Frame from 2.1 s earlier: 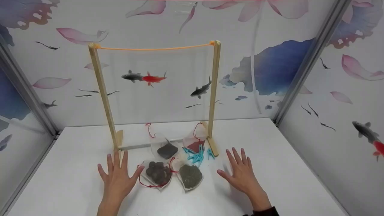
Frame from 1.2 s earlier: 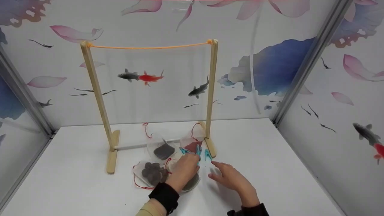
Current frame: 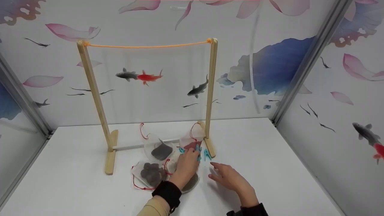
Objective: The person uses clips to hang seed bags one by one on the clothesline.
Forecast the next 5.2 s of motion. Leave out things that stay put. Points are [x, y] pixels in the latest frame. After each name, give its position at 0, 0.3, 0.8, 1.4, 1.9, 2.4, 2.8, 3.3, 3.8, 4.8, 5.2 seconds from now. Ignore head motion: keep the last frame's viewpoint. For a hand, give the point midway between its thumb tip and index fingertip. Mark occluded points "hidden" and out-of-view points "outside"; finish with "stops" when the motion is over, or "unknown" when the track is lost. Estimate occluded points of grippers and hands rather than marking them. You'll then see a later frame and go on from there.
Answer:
mesh bag of green seeds: [191, 183] [191, 183] [191, 183] [191, 183] [191, 183] [183, 176] [186, 178] [187, 179] [170, 169] [115, 88] [116, 77]
blue plastic clip: [197, 151] [196, 152] [191, 160] [191, 164] [198, 159] [199, 159] [200, 157] [201, 156] [189, 131] [137, 53] [126, 48]
left hand: [203, 157] [199, 153] [192, 160] [191, 162] [174, 165] [178, 168] [181, 165] [181, 164] [177, 152] [120, 69] [113, 60]
right hand: [212, 169] [209, 163] [198, 165] [196, 167] [206, 163] [207, 162] [208, 161] [209, 159] [198, 135] [146, 57] [136, 51]

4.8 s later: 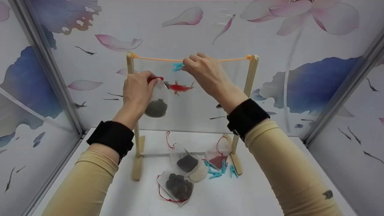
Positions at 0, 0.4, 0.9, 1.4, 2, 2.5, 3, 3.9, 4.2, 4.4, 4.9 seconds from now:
mesh bag of green seeds: [157, 100] [157, 89] [161, 85] [159, 91] [163, 97] stops
blue plastic clip: [179, 67] [167, 61] [163, 66] [164, 70] [162, 74] stops
blue plastic clip: [215, 175] [215, 175] [215, 175] [215, 175] [215, 175] [215, 175] [215, 175] [207, 176] [211, 179] stops
left hand: [160, 81] [154, 72] [158, 67] [159, 72] [159, 80] [195, 130] [210, 181] [211, 177] [216, 178] [216, 179] [213, 179]
right hand: [188, 71] [177, 65] [172, 69] [172, 72] [187, 90] [214, 142] [221, 176] [217, 179] [217, 177] [217, 182] [215, 185]

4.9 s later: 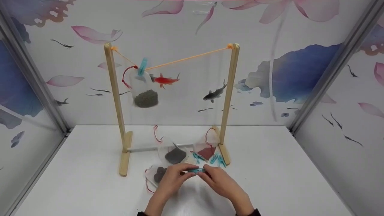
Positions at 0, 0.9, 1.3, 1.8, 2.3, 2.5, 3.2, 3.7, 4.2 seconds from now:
mesh bag of large brown seeds: [157, 176] [168, 182] [169, 178] [174, 158] [169, 122] [164, 108] [165, 90] [167, 89] [169, 97]
blue plastic clip: [197, 170] [203, 161] [203, 160] [196, 123] [182, 76] [176, 65] [167, 66] stops
left hand: [201, 170] [158, 172] [163, 164] [177, 143] [177, 105] [171, 91] [163, 70] [164, 73] [166, 81]
right hand: [203, 175] [212, 167] [211, 166] [206, 128] [193, 81] [186, 71] [176, 70] [175, 71] [180, 71]

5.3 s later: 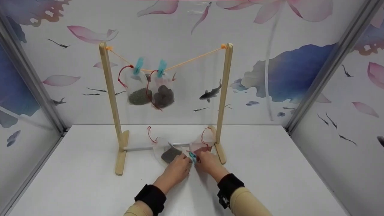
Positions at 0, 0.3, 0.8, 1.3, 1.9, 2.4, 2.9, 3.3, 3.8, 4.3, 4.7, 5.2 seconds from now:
mesh bag of black seeds: [169, 153] [169, 153] [169, 153] [169, 153] [169, 153] [169, 153] [169, 153] [169, 153] [179, 152] [181, 141] [184, 114] [180, 92]
mesh bag of white seeds: [187, 152] [187, 157] [191, 168] [188, 167] [183, 164] stops
blue plastic clip: [193, 157] [193, 157] [204, 172] [194, 169] [194, 165] [192, 167] [194, 163] [203, 155] [203, 155] [207, 124] [198, 78] [185, 61]
left hand: [192, 165] [193, 166] [198, 175] [199, 170] [198, 165] [198, 167] [193, 158] [175, 144] [175, 141] [185, 129] [190, 96] [181, 76]
right hand: [200, 161] [202, 163] [212, 176] [203, 173] [201, 169] [201, 172] [204, 168] [210, 163] [211, 162] [216, 131] [209, 84] [195, 65]

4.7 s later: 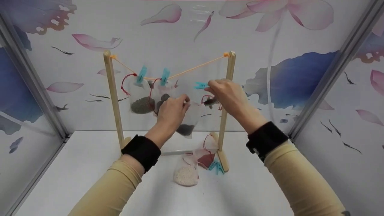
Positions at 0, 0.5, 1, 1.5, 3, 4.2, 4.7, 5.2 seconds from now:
mesh bag of black seeds: [187, 122] [183, 101] stops
blue plastic clip: [201, 86] [188, 69] [185, 75] [184, 72] stops
blue plastic clip: [220, 169] [220, 169] [220, 169] [220, 169] [215, 175] [204, 179] stops
left hand: [192, 104] [183, 83] [183, 81] [187, 87] [212, 192] [209, 179] stops
right hand: [212, 92] [198, 73] [192, 76] [192, 73] [223, 186] [211, 182] [210, 187] [209, 183]

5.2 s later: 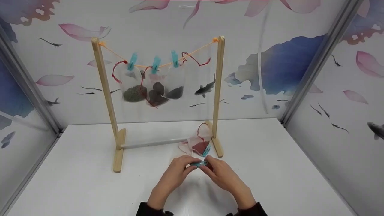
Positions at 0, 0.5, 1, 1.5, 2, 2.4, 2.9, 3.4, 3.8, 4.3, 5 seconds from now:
mesh bag of white seeds: [179, 154] [179, 154] [179, 154] [179, 154] [184, 162] [179, 159] [184, 124] [191, 85] [186, 77] stops
blue plastic clip: [200, 164] [200, 166] [199, 163] [207, 156] [209, 154] [208, 150] [208, 88] [196, 48] [189, 49] [187, 50] [186, 52]
left hand: [203, 164] [202, 166] [202, 162] [186, 154] [180, 150] [179, 143] [189, 110] [192, 72] [185, 64] stops
right hand: [204, 167] [205, 170] [207, 167] [215, 162] [216, 160] [215, 155] [219, 96] [208, 57] [201, 56] [202, 56] [199, 59]

